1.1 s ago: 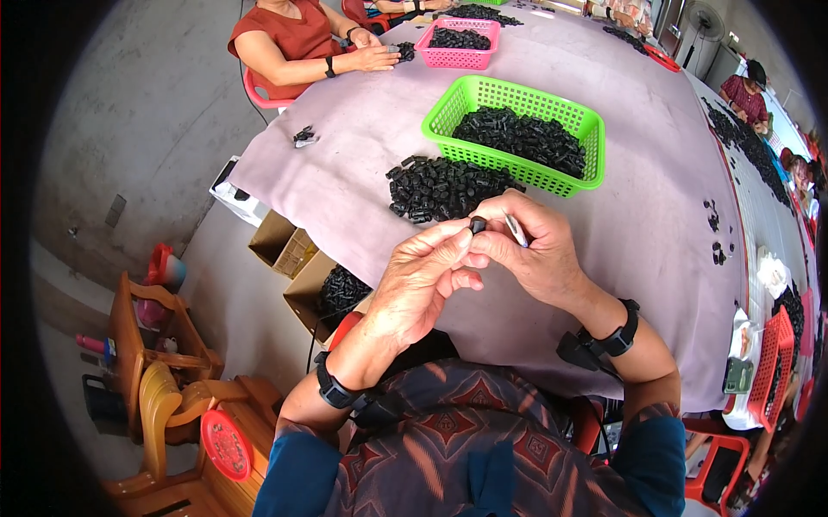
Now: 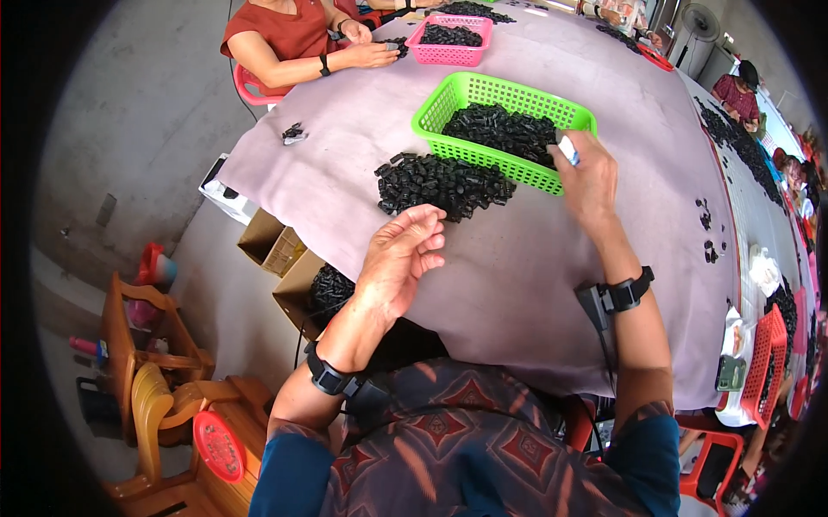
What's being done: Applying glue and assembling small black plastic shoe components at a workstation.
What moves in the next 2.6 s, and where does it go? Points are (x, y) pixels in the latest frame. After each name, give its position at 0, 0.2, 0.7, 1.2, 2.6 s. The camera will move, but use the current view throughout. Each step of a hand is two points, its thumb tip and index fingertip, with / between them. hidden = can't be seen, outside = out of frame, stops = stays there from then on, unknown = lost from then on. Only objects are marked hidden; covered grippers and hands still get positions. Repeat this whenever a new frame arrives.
small white glue tube: (568, 150) (550, 163) (504, 204) (501, 214) (511, 220)
small black plastic shoe component: hidden hidden hidden (491, 218) (468, 230)
left hand: (432, 217)/(441, 214) (427, 213)/(433, 211) (445, 227)/(448, 222) (461, 240)/(465, 237) (449, 231)/(459, 225)
right hand: (550, 153)/(559, 142) (534, 164)/(539, 155) (506, 208)/(508, 203) (499, 224)/(501, 215) (474, 230)/(471, 214)

